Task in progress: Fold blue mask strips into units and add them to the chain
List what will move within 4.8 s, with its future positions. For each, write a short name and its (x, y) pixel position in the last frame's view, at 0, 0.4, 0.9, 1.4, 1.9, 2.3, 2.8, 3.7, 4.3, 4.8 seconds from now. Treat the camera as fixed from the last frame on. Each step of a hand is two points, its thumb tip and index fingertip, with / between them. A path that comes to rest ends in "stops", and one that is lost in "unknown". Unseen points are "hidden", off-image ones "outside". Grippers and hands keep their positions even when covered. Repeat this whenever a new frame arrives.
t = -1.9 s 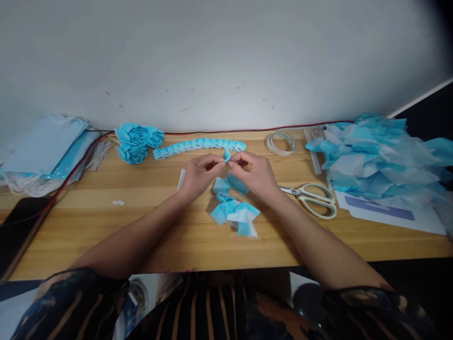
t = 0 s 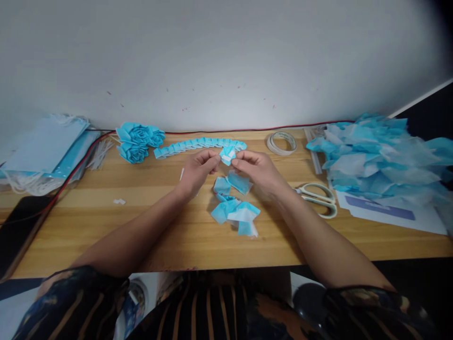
left hand: (221, 157)/(217, 164) (225, 163)/(225, 163) (224, 163)/(226, 165) (223, 164)/(226, 166) (225, 163)/(226, 165) (225, 161)/(224, 166) (219, 151)/(220, 156) (223, 160)/(217, 166) (225, 159)/(224, 163) (227, 162)/(226, 163)

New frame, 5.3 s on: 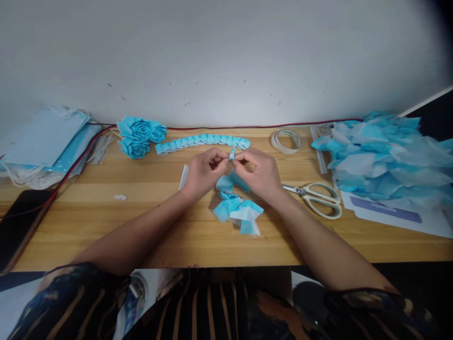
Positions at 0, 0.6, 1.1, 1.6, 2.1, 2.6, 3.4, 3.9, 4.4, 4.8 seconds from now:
folded blue mask-fabric petal unit: (232, 155) (232, 154) (233, 154) (234, 150) (232, 151) (230, 152) (224, 159) (222, 162) (225, 166) (221, 168)
left hand: (227, 161)/(228, 163) (226, 159)/(228, 164) (227, 159)/(229, 162) (205, 144)/(205, 148) (182, 168)/(170, 177) (179, 174)/(186, 172) (142, 193)/(140, 196) (162, 171)/(162, 158) (225, 170)/(218, 173) (220, 171)/(213, 174)
right hand: (236, 161)/(233, 167) (236, 161)/(234, 167) (235, 161)/(235, 165) (238, 157)/(242, 163) (237, 158)/(240, 164) (234, 160)/(237, 165) (229, 166)/(230, 170) (229, 168)/(229, 174) (234, 161)/(230, 165) (230, 168)/(230, 173)

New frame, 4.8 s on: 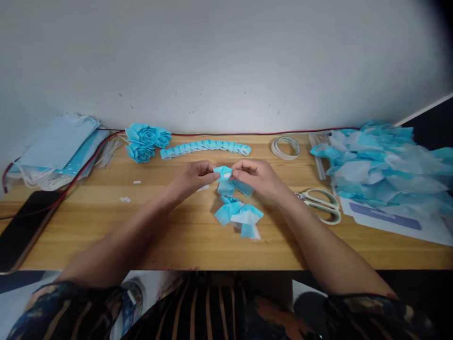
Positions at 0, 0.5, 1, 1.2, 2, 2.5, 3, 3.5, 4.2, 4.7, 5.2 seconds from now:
folded blue mask-fabric petal unit: (223, 173) (225, 172) (226, 161) (225, 163) (224, 164) (225, 164) (225, 165) (225, 166) (228, 161) (224, 164) (220, 164)
left hand: (222, 175)/(215, 178) (221, 177)/(216, 176) (223, 174)/(222, 180) (221, 175)/(227, 176) (221, 172)/(222, 172) (219, 173)/(221, 175) (220, 174)/(222, 173) (218, 174)/(222, 174) (214, 164)/(214, 164) (227, 173)/(222, 176) (223, 171)/(216, 178)

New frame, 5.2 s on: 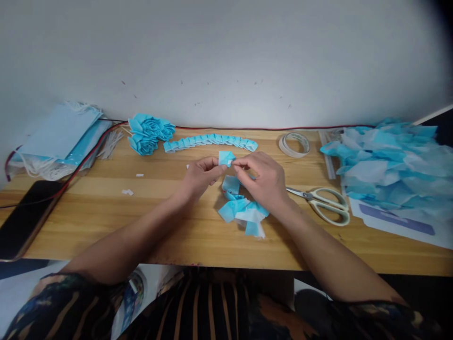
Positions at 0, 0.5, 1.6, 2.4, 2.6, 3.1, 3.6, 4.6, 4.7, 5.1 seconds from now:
folded blue mask-fabric petal unit: (226, 159) (226, 163) (227, 163) (225, 162) (226, 163) (226, 164) (228, 163) (44, 155) (47, 156) (53, 150)
left hand: (229, 166)/(221, 173) (235, 169)/(218, 178) (234, 169)/(218, 178) (233, 170)/(219, 177) (232, 170)/(219, 177) (234, 170)/(221, 178) (235, 171)/(224, 177) (59, 162)/(54, 178) (65, 163)/(61, 177) (72, 160)/(65, 174)
right hand: (237, 165)/(232, 168) (235, 168)/(231, 170) (236, 168)/(231, 172) (235, 167)/(228, 169) (236, 167)/(229, 170) (237, 168)/(231, 173) (238, 166)/(233, 169) (140, 171)/(135, 170) (141, 170)/(135, 169) (135, 167)/(133, 170)

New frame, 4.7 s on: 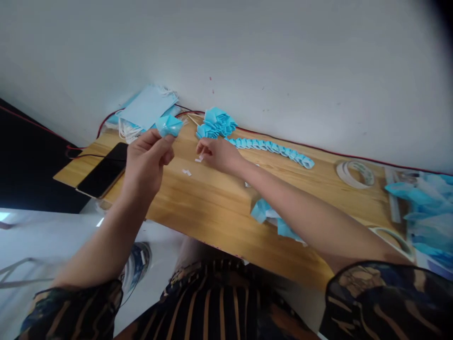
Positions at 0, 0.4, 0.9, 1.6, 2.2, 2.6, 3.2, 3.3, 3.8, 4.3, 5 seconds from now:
folded blue mask-fabric petal unit: (170, 126) (177, 122) (176, 124) (186, 126) (247, 143) (253, 170) (228, 149) (223, 141) (222, 141) (227, 147) (234, 142)
chain of folded blue units: (269, 146) (269, 146) (269, 146) (269, 146) (269, 146) (269, 146) (269, 146) (236, 145) (276, 145) (259, 147) (254, 147)
left hand: (178, 135)/(171, 145) (185, 134)/(176, 144) (182, 137)/(175, 146) (193, 140)/(189, 147) (252, 156)/(242, 160) (255, 160)/(250, 165) (227, 144)/(224, 154) (221, 136)/(220, 147) (219, 136)/(219, 145) (223, 143)/(224, 149) (232, 138)/(232, 145)
right hand: (203, 157)/(197, 154) (201, 152)/(196, 154) (196, 148)/(196, 161) (221, 154)/(206, 149) (258, 143)/(257, 148) (263, 168)/(261, 171) (243, 136)/(235, 138) (237, 135)/(230, 139) (229, 144)/(228, 146) (239, 136)/(240, 136) (244, 135)/(241, 134)

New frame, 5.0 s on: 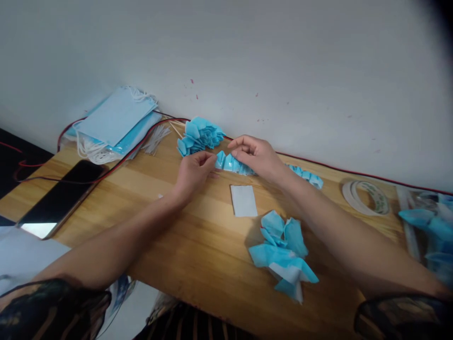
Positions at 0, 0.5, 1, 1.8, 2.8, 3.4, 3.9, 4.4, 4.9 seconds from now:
folded blue mask-fabric petal unit: (220, 161) (221, 160) (221, 159) (222, 158) (219, 159) (220, 160) (221, 161) (216, 164) (218, 172)
chain of folded blue units: (244, 167) (242, 168) (242, 167) (241, 167) (257, 169) (244, 174) (260, 171) (268, 169) (267, 167)
left hand: (217, 156)/(217, 163) (218, 156)/(219, 163) (218, 156)/(219, 163) (229, 160)/(225, 158) (221, 165)/(220, 148) unknown
right hand: (231, 153)/(228, 150) (230, 154)/(227, 150) (231, 152)/(227, 150) (230, 153)/(227, 150) (238, 142)/(231, 144) (228, 165)/(220, 147) (242, 154)/(236, 135) (335, 174)/(331, 156) (318, 189)/(317, 171)

